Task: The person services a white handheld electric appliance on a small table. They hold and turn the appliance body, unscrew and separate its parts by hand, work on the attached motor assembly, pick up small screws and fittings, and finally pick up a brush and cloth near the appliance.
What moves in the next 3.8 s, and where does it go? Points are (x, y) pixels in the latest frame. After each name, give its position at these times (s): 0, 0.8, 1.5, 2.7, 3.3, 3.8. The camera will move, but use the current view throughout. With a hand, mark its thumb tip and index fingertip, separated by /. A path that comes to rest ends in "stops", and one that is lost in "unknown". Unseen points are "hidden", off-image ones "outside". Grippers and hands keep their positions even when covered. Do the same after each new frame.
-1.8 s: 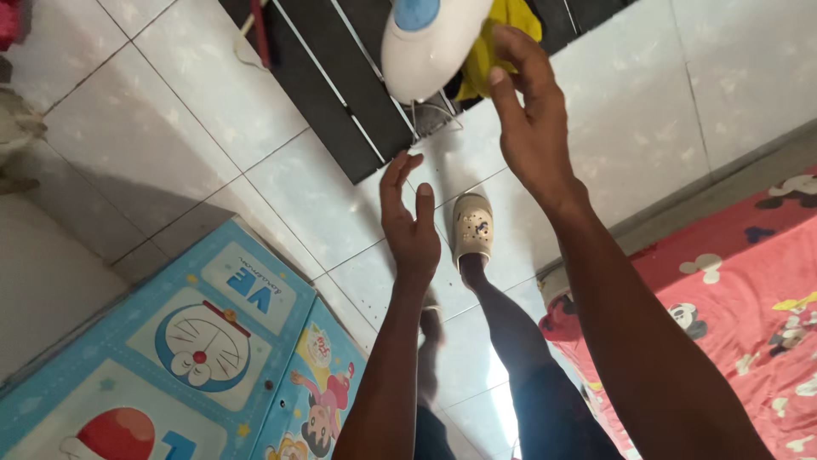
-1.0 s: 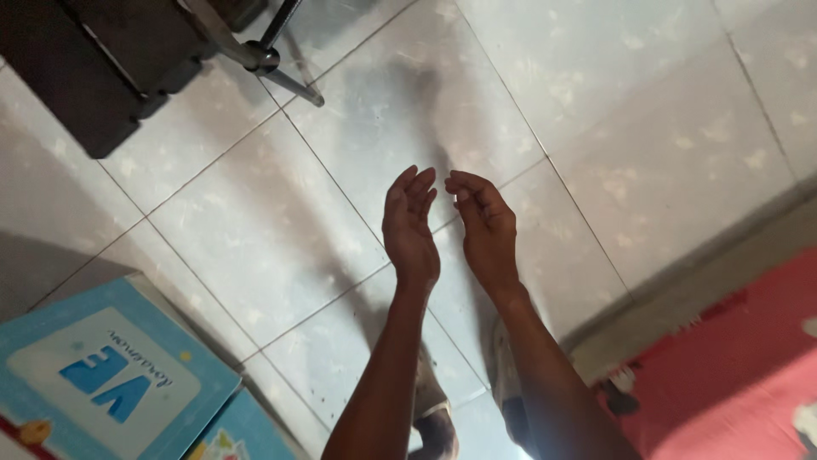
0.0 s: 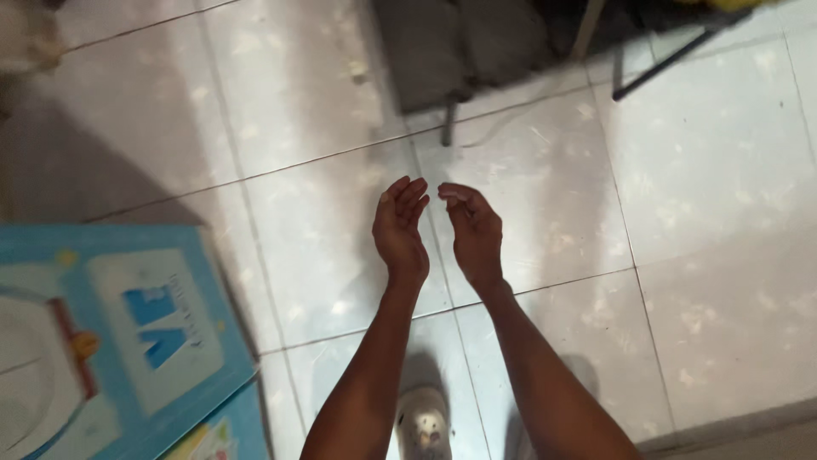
left hand: (379, 180)/(406, 163) (113, 147)/(164, 124) outside outside outside outside
right hand: (449, 190)/(439, 174) (178, 104)/(169, 87) outside outside outside outside

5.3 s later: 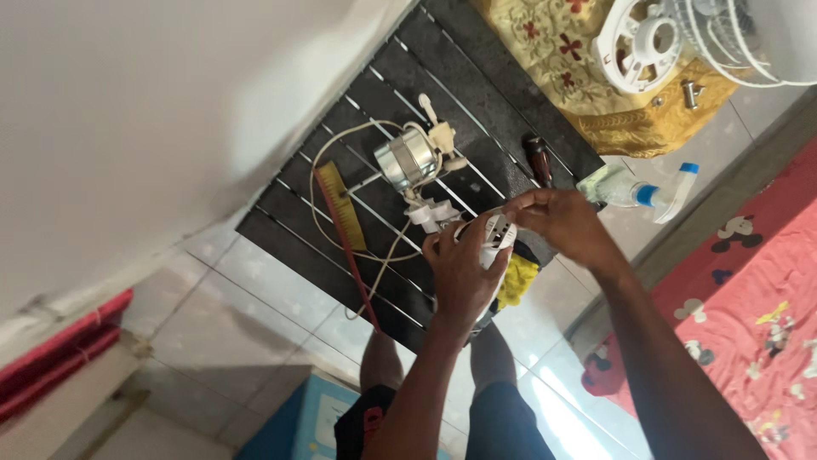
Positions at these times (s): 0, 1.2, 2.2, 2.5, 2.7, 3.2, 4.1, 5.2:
white plastic fan body with blue dial: (492, 249) (476, 275) (481, 274) (482, 274) (484, 271) (498, 273) (496, 270) (464, 289)
left hand: (510, 253)/(491, 216) (533, 272)/(518, 230) (536, 269)/(529, 231) (540, 274)/(527, 230) (549, 280)/(522, 228) (543, 325)/(540, 310) (523, 302)/(483, 268) (531, 307)/(524, 259)
right hand: (513, 215)/(511, 215) (534, 244)/(539, 241) (536, 263)/(548, 253) (547, 256)/(553, 247) (575, 245)/(577, 242) (551, 317)/(546, 317) (569, 265)/(570, 255) (565, 277)/(540, 274)

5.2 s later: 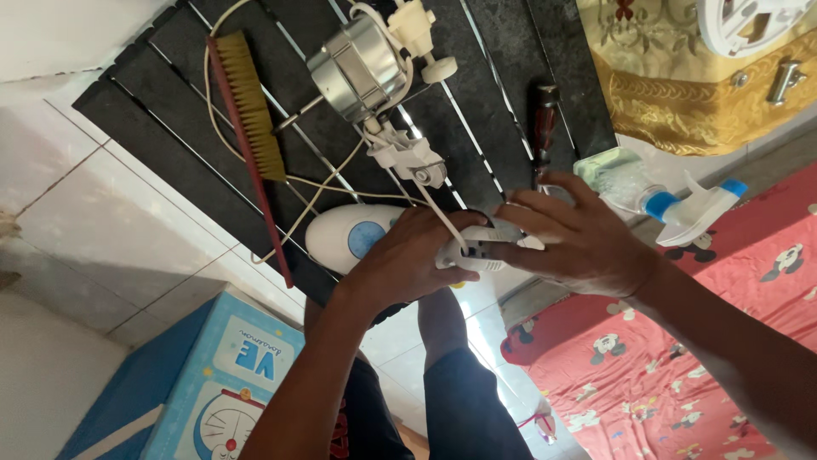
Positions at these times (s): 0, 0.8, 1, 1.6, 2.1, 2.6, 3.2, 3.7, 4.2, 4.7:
white plastic fan body with blue dial: (389, 243) (376, 237) (371, 236) (361, 236) (356, 236) (354, 236) (349, 232) (346, 234) stops
left hand: (470, 284)/(479, 221) (456, 306)/(471, 250) (454, 309)/(465, 256) (446, 309)/(458, 258) (444, 312)/(453, 261) (436, 311)/(450, 261) (436, 313)/(447, 256) (435, 312)/(444, 259) (432, 313)/(443, 260) (426, 314)/(432, 266)
right hand: (526, 257)/(494, 247) (509, 298)/(468, 275) (506, 301)/(469, 281) (493, 299)/(459, 279) (488, 301)/(460, 282) (498, 304)/(456, 283) (480, 300)/(441, 277) (480, 300)/(433, 279) (477, 296)/(441, 277) (471, 297)/(433, 273)

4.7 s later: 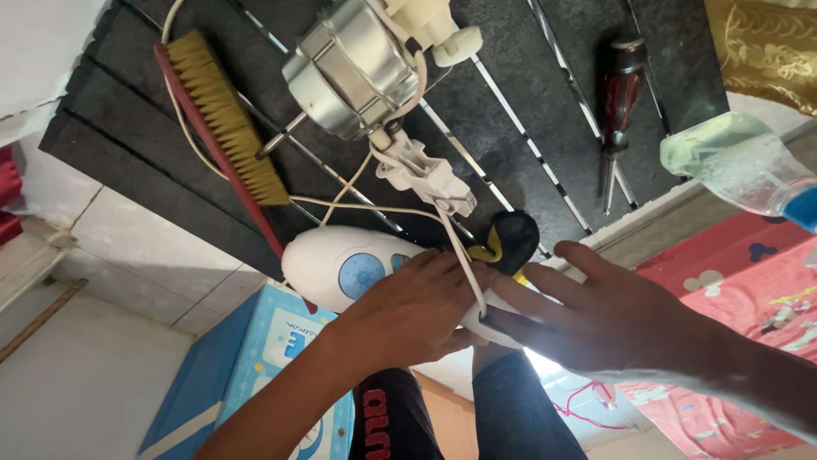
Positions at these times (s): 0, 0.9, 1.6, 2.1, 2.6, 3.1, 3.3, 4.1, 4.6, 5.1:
white plastic fan body with blue dial: (373, 268) (374, 267) (381, 269) (399, 248) (417, 230) (421, 227) (442, 221) (476, 201) stops
left hand: (478, 345)/(483, 287) (481, 342)/(488, 279) (484, 335)/(489, 268) (499, 307)/(513, 241) (517, 285)/(540, 216) (519, 283)/(547, 210) (527, 268)/(556, 190) (445, 257)/(448, 222) (368, 190)/(353, 137) (380, 130)/(385, 108)
right hand: (532, 328)/(484, 304) (531, 335)/(497, 305) (525, 317)/(512, 282) (564, 300)/(574, 260) (549, 304)/(566, 270) (566, 295)/(586, 261) (557, 280)/(606, 231) (526, 255)/(569, 203) (519, 260)/(567, 205) (514, 258)/(559, 204)

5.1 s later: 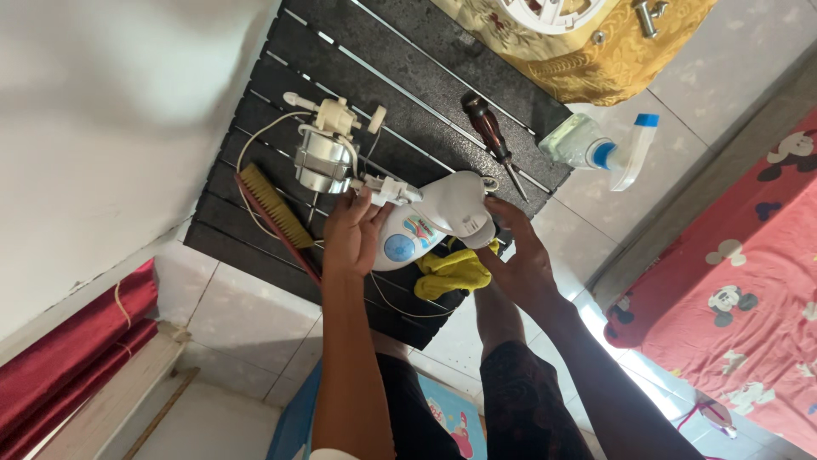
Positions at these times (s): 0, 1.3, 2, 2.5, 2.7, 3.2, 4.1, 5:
metal fan motor with plastic bracket: (327, 156) (324, 157) (383, 159) (446, 148) (478, 142) (506, 153) (491, 180) (481, 192)
left hand: (364, 189)/(369, 177) (370, 213)/(359, 197) (415, 242)/(382, 219) (440, 231)/(406, 203) (451, 223)/(421, 194) (461, 233)/(431, 202) (442, 264)/(425, 220) (430, 277)/(411, 227)
right hand: (475, 249)/(490, 203) (459, 242)/(476, 190) (444, 243)/(456, 186) (438, 236)/(446, 181) (434, 233)/(446, 182) (434, 232)/(440, 191) (428, 239)/(428, 201) (414, 259)/(414, 227)

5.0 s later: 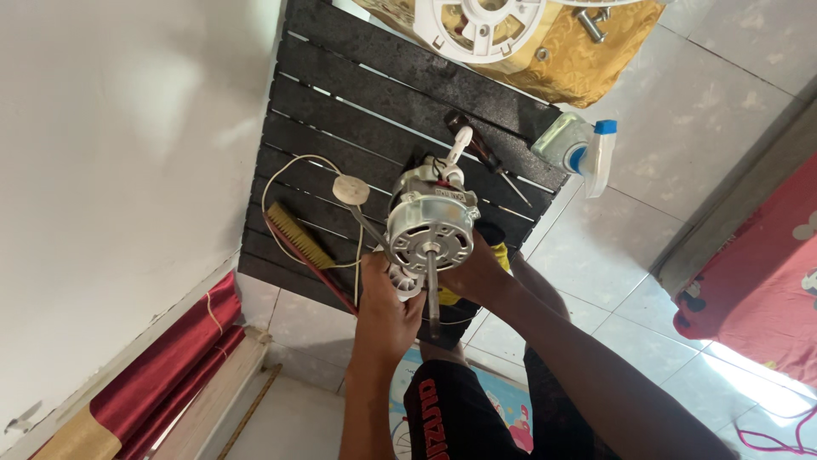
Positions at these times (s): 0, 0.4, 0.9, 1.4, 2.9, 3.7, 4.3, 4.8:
white plastic fan body with blue dial: hidden hidden hidden hidden (440, 293) (461, 300) (474, 300) (465, 287)
metal fan motor with plastic bracket: (431, 224) (430, 226) (428, 221) (397, 250) (343, 173) (353, 178) (359, 181) (359, 182)
left hand: (423, 292)/(397, 250) (427, 284)/(399, 247) (423, 282)/(399, 247) (398, 293)/(369, 275) (367, 236)/(356, 217) (381, 232)/(376, 216) (393, 263)/(385, 223) (397, 260)/(385, 225)
right hand: (421, 271)/(417, 242) (425, 273)/(418, 242) (418, 273)/(418, 240) (397, 280)/(390, 239) (412, 280)/(410, 238) (404, 286)/(399, 232) (423, 280)/(412, 228) (407, 279)/(401, 229)

